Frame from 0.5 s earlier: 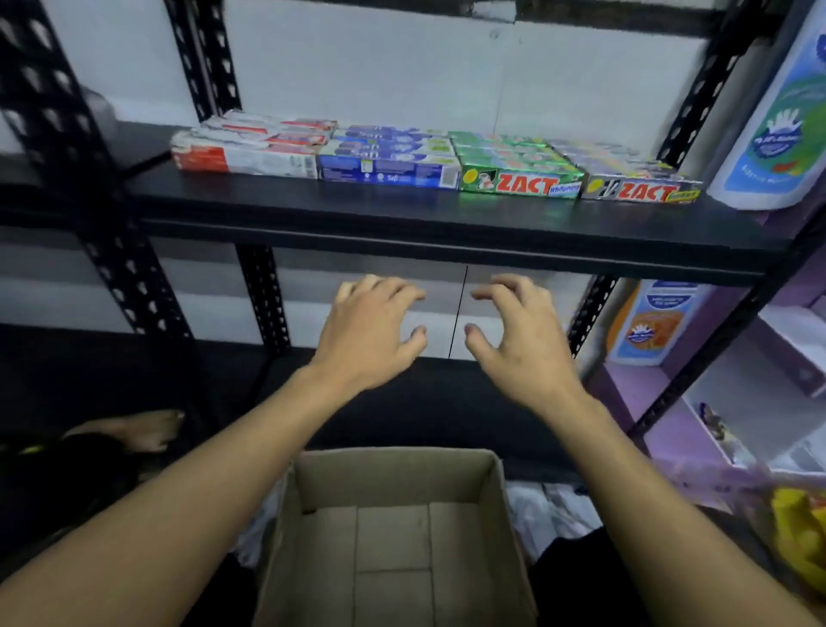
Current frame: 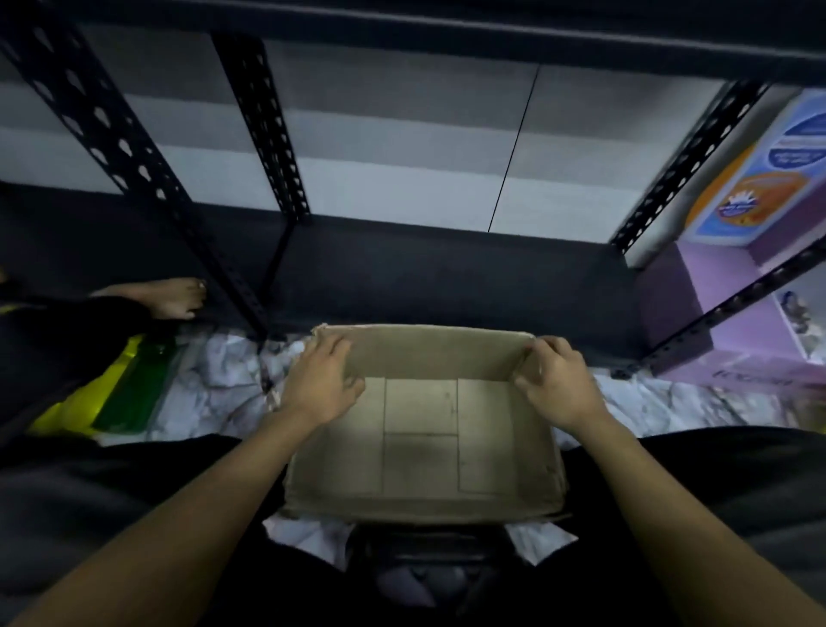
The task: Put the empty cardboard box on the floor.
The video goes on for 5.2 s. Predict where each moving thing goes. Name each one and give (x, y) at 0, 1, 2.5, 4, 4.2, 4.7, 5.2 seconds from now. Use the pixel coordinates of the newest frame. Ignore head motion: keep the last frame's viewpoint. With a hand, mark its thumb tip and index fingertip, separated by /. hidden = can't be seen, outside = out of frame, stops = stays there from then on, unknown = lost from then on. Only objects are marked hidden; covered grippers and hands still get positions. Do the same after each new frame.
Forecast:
empty brown cardboard box: (423, 424) (426, 417) (781, 313) outside outside outside outside
left hand: (365, 375)/(348, 344) (305, 437)/(298, 386) (389, 153)/(422, 100) outside (789, 492)/(779, 488) (733, 569)/(734, 523) (701, 576)/(658, 503)
right hand: (518, 381)/(526, 346) (552, 447)/(551, 393) outside outside outside outside outside

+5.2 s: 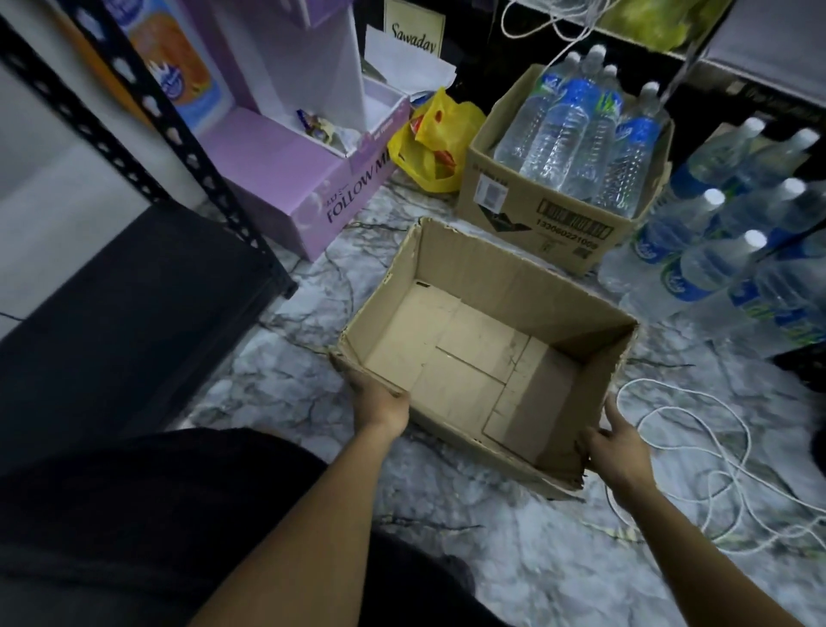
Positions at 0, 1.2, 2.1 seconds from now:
empty brown cardboard box: (480, 354) (393, 254) (386, 246)
left hand: (409, 393)/(358, 376) (325, 273)/(284, 251) (353, 289)/(296, 254)
right hand: (588, 436)/(607, 386) (464, 300)/(485, 274) (417, 337)/(489, 291)

